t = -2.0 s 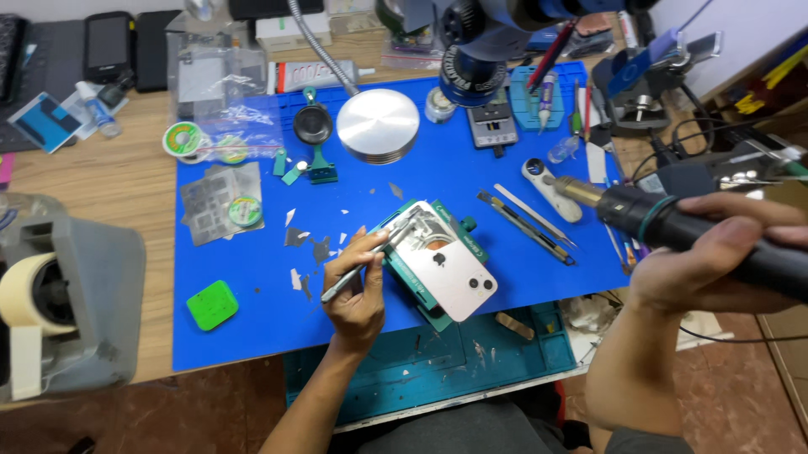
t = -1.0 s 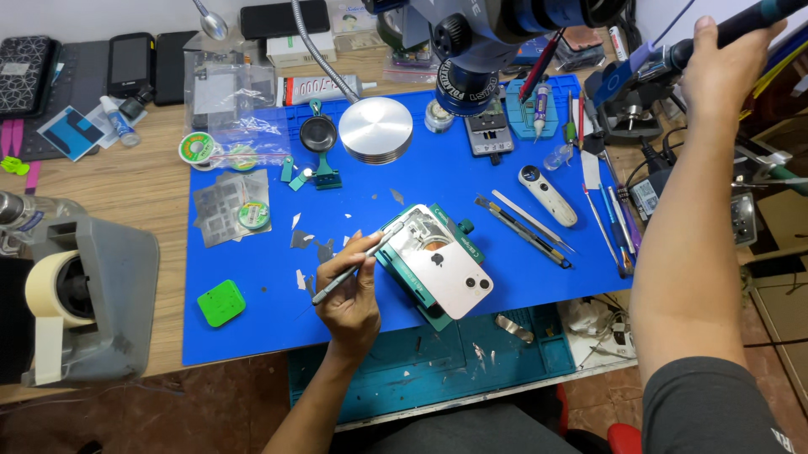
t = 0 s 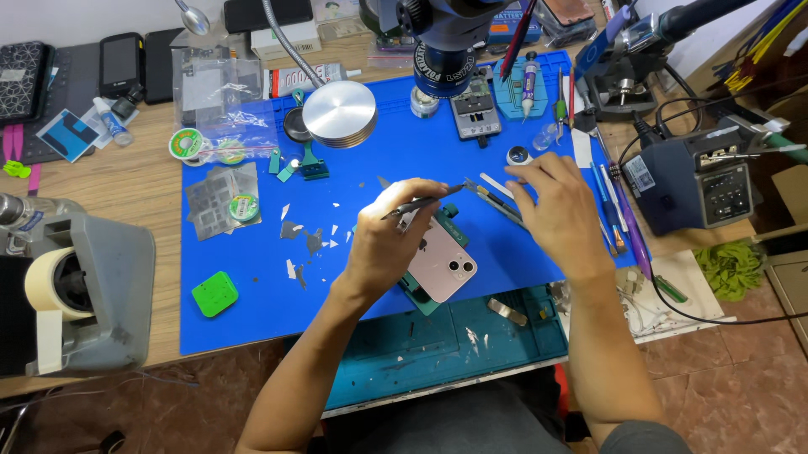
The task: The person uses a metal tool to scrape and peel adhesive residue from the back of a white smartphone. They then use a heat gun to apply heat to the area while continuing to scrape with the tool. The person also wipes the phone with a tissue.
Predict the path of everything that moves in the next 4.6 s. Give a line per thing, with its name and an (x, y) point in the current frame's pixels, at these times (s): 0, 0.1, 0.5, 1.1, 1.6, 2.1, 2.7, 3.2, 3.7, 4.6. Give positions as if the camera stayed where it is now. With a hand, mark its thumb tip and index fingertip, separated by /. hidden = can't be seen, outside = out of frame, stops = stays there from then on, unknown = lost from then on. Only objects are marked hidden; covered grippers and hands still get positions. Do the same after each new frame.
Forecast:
metal scraper tool: (423, 202) (430, 201) (538, 195) (534, 208) (503, 253) (473, 215) (494, 239) (476, 234) (499, 232) (483, 246)
left hand: (434, 202)/(445, 189) (443, 205)/(454, 189) (398, 195)/(408, 170) (355, 202)/(362, 187) (387, 193)/(392, 180) (373, 192)/(380, 179) (386, 196)/(390, 190) (392, 200)/(395, 196) (404, 203)/(404, 199) (393, 194)/(399, 188)
right hand: (505, 187)/(503, 175) (479, 198)/(478, 174) (496, 195)/(495, 189) (504, 195)/(496, 189) (466, 229)/(455, 220) (437, 208)/(441, 196) (451, 223)/(446, 210) (440, 222)/(437, 215) (455, 214)/(455, 213) (444, 230)/(447, 226)

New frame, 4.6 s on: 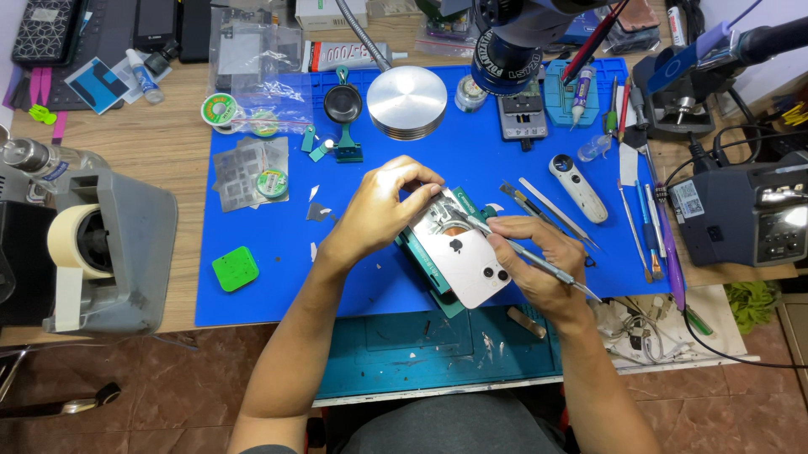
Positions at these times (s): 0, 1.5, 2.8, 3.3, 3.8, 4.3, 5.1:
metal scraper tool: (528, 256) (606, 257) (509, 214) (574, 236) (538, 280) (562, 274) (490, 296)
left hand: (436, 188)/(443, 183) (339, 219)/(341, 217) (326, 224)/(337, 214) (340, 233)/(345, 229) (361, 255)/(369, 253) (309, 223)/(296, 222) (395, 223)/(403, 218)
right hand: (488, 234)/(492, 230) (563, 231)/(563, 222) (492, 211)/(490, 202) (526, 226)/(532, 220) (502, 268)/(493, 263) (526, 244)/(520, 232) (451, 274)/(451, 266)

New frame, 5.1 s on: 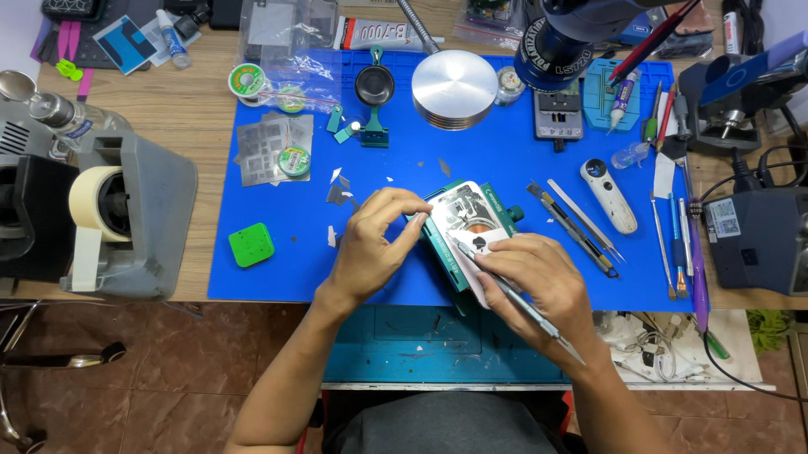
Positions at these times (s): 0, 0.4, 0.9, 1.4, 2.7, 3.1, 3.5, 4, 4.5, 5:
metal scraper tool: (518, 300) (508, 297) (491, 304) (571, 261) (556, 175) (531, 164) (581, 254) (557, 304) (598, 316) (550, 341)
left hand: (423, 214)/(431, 209) (426, 219)/(433, 214) (431, 223)/(434, 218) (399, 206)/(413, 193) (448, 313)/(468, 269) (462, 311)/(479, 262) (422, 265)/(441, 232) (418, 233)/(426, 206) (406, 227)/(412, 204) (395, 217)/(399, 217)
right hand: (479, 273)/(480, 265) (473, 269)/(473, 260) (465, 275)/(466, 266) (555, 252)/(541, 230) (529, 159)/(502, 159) (519, 149)/(485, 157) (576, 231)/(551, 206) (550, 292)/(542, 261) (573, 293)/(571, 274) (525, 310)/(534, 291)

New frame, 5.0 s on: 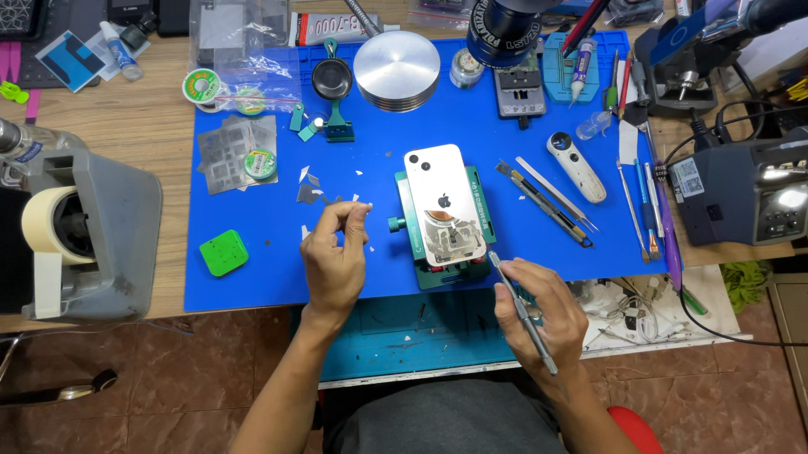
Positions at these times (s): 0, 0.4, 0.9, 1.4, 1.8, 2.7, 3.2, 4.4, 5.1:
metal scraper tool: (524, 315) (525, 322) (521, 315) (514, 322) (512, 346) (487, 371) (504, 371) (592, 330) (586, 298)
crumpled white tissue: hidden hidden hidden hidden hidden hidden hidden (543, 328) (478, 309)
left hand: (361, 210)/(366, 209) (349, 214)/(347, 219) (339, 218)/(333, 228) (374, 242)/(379, 229) (429, 260)/(443, 251) (400, 294)/(402, 295) (396, 294)/(406, 279) (522, 357)/(535, 324) (469, 326)/(470, 295)
right hand: (498, 288)/(505, 268) (497, 286)/(502, 267) (495, 282)/(499, 268) (491, 282)/(494, 268) (488, 330)/(499, 321) (460, 352)/(465, 348) (472, 355)/(483, 350) (548, 332)/(538, 333) (531, 304)/(529, 303)

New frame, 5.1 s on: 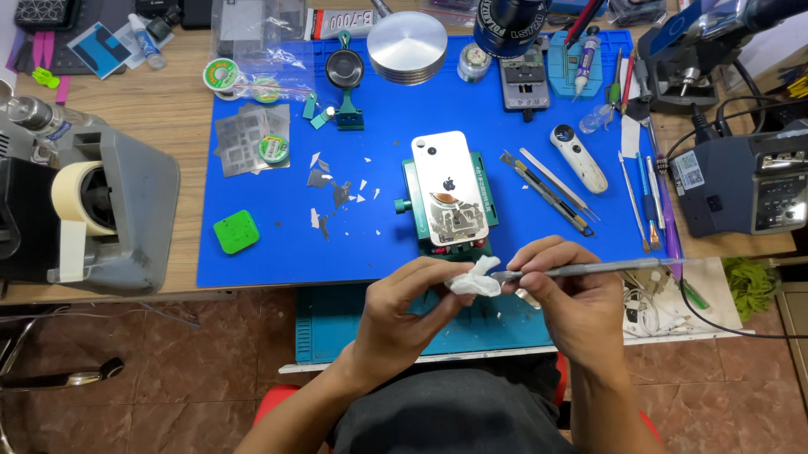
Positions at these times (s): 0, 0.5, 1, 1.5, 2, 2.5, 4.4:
metal scraper tool: (581, 269) (585, 276) (625, 253) (576, 262) (568, 259) (549, 286) (436, 291)
crumpled white tissue: (477, 279) (476, 289) (401, 257) (473, 273) (479, 287) (454, 303) (327, 194)
left hand: (468, 296)/(469, 265) (470, 298)/(468, 289) (390, 259)/(407, 246) (465, 280)/(467, 259) (462, 292)/(471, 273) (432, 299)/(435, 291) (449, 273)/(461, 265)
right hand: (528, 275)/(526, 275) (520, 283)/(519, 278) (605, 235)/(597, 239) (535, 259)/(537, 260) (537, 261)/(532, 261) (515, 283)/(516, 282) unknown

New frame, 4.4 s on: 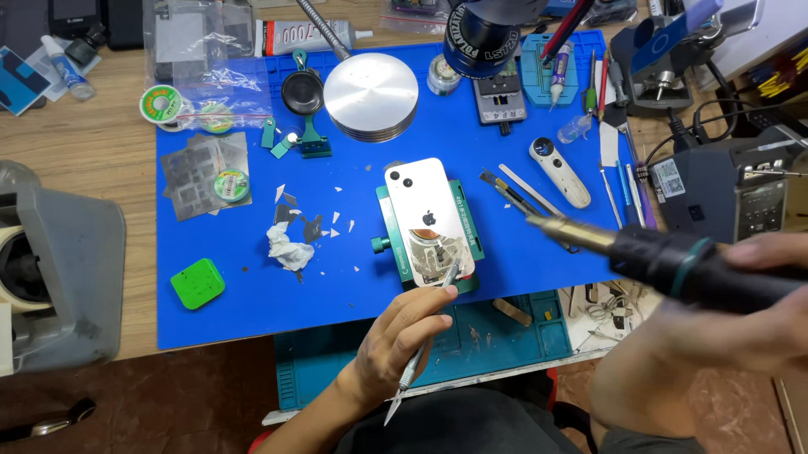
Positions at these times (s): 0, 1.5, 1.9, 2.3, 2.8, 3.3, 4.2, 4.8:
metal scraper tool: (420, 347) (419, 334) (414, 331) (416, 330) (419, 327) (409, 327) (417, 327) (389, 332)
left hand: (433, 323)/(445, 318) (435, 311)/(442, 309) (432, 309)/(439, 306) (436, 311)/(439, 309) (437, 310)/(440, 305) (430, 311)/(432, 307) (436, 306)/(440, 303) (413, 305)/(414, 303)

